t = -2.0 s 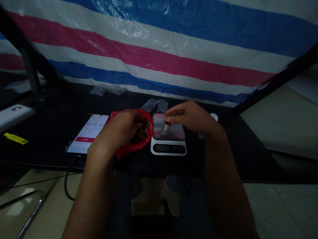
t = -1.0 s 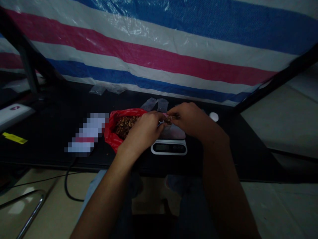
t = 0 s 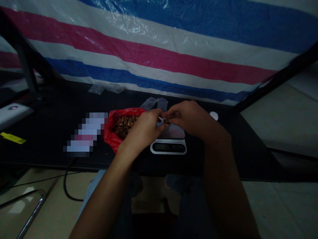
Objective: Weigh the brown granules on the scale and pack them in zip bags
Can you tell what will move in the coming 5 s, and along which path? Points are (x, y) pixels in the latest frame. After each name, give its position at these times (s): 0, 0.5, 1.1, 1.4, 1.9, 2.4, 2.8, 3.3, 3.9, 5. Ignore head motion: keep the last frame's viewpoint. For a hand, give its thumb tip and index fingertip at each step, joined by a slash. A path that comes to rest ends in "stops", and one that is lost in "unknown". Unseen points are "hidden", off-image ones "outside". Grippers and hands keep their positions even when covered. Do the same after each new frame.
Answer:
left hand: (166, 124)/(167, 118) (166, 124)/(167, 119) (168, 124)/(168, 120) (169, 123)/(169, 118) (168, 122)/(167, 116) (166, 123)/(167, 114) (163, 121)/(165, 112) (164, 134)/(164, 133) (164, 120)/(166, 120) (157, 121)/(160, 115)
right hand: (169, 119)/(164, 121) (168, 121)/(165, 122) (172, 116)/(166, 122) (170, 116)/(167, 116) (168, 117)/(161, 117) (169, 118)/(159, 115) (176, 121)/(173, 121) (174, 123)/(173, 126) (170, 118)/(165, 117) (174, 130)/(177, 132)

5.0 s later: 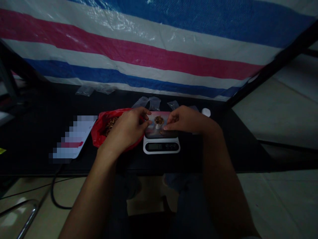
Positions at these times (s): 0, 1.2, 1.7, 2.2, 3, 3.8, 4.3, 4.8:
clear zip bag: (196, 132) (196, 132) (196, 132) (196, 132) (196, 132) (194, 104) (152, 103) (134, 100)
left hand: (149, 120)/(151, 115) (158, 127)/(156, 107) (154, 125)/(154, 106) (155, 124)/(154, 107) (153, 125)/(152, 107) (157, 117)/(153, 98) (163, 124)/(158, 101) (153, 107)/(144, 96)
right hand: (167, 129)/(169, 130) (169, 112)/(165, 115) (180, 127)/(177, 126) (169, 116)/(166, 116) (184, 112)/(182, 109) (193, 104)/(194, 88) (154, 107)/(154, 88) (163, 126)/(161, 108)

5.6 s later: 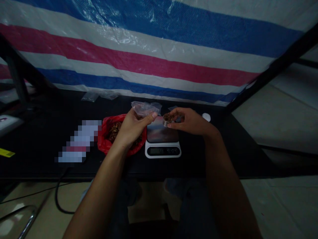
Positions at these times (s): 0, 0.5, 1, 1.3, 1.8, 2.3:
small clear plastic cup: (167, 120) (167, 121) (166, 116) (170, 110) (170, 107) (171, 104)
clear zip bag: (146, 110) (151, 111) (151, 112) (151, 112) (157, 115) (156, 113)
left hand: (160, 113)/(154, 110) (167, 115)/(159, 109) (169, 117)/(164, 111) (165, 110)/(162, 107) (158, 107)/(166, 111) (154, 104)/(162, 109)
right hand: (167, 126)/(166, 120) (164, 127)/(165, 121) (164, 122)/(164, 114) (166, 116)/(163, 107) (170, 117)/(157, 105) (171, 112)/(168, 96)

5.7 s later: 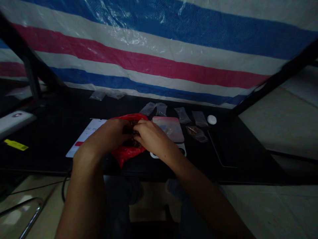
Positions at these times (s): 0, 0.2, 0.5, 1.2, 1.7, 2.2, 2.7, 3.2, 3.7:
left hand: (132, 136)/(136, 135) (135, 138)/(139, 131) (133, 134)/(138, 135) (128, 133)/(133, 134) (131, 132)/(133, 136) (130, 132)/(133, 134) (136, 129)/(141, 130) (162, 124)/(165, 124) (172, 125)/(177, 127)
right hand: (136, 136)/(133, 135) (136, 136)/(134, 135) (138, 132)/(135, 135) (143, 126)/(138, 127) (169, 122)/(166, 122) (175, 125)/(171, 126) (173, 128)/(167, 125) (175, 122)/(169, 119) (176, 118)/(171, 117)

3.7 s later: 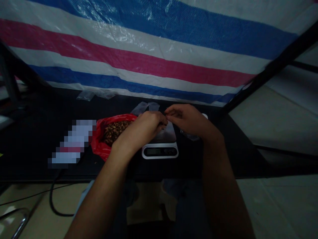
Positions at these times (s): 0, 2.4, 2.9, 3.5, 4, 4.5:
left hand: (164, 125)/(168, 127) (121, 136)/(129, 132) (119, 133)/(124, 132) (126, 133)/(132, 130) (134, 136)/(138, 137) (134, 135)/(138, 137)
right hand: (168, 118)/(163, 117) (129, 134)/(124, 132) (131, 131)/(128, 133) (144, 121)/(139, 122) (165, 124)/(161, 127) (165, 125)/(161, 128)

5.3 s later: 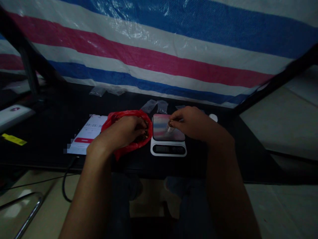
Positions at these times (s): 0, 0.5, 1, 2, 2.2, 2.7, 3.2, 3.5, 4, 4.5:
clear zip bag: (203, 135) (203, 135) (203, 135) (203, 135) (203, 135) (203, 135) (203, 135) (205, 132) (211, 126) (195, 112)
left hand: (144, 131)/(146, 133) (144, 129)/(147, 130) (140, 137)/(148, 135) (145, 132)/(143, 136) (144, 131)/(141, 135) (149, 127)/(149, 130) (171, 118)/(170, 121) (172, 120)/(172, 123) (170, 118)/(170, 121) (184, 124)/(185, 91)
right hand: (172, 123)/(169, 127) (175, 120)/(168, 120) (175, 123)/(170, 127) (176, 121)/(172, 124) (178, 121)/(172, 120) (183, 118)/(180, 118) (200, 132)/(196, 130) (203, 139)/(196, 133) (210, 124)/(204, 124) (183, 103)/(183, 101)

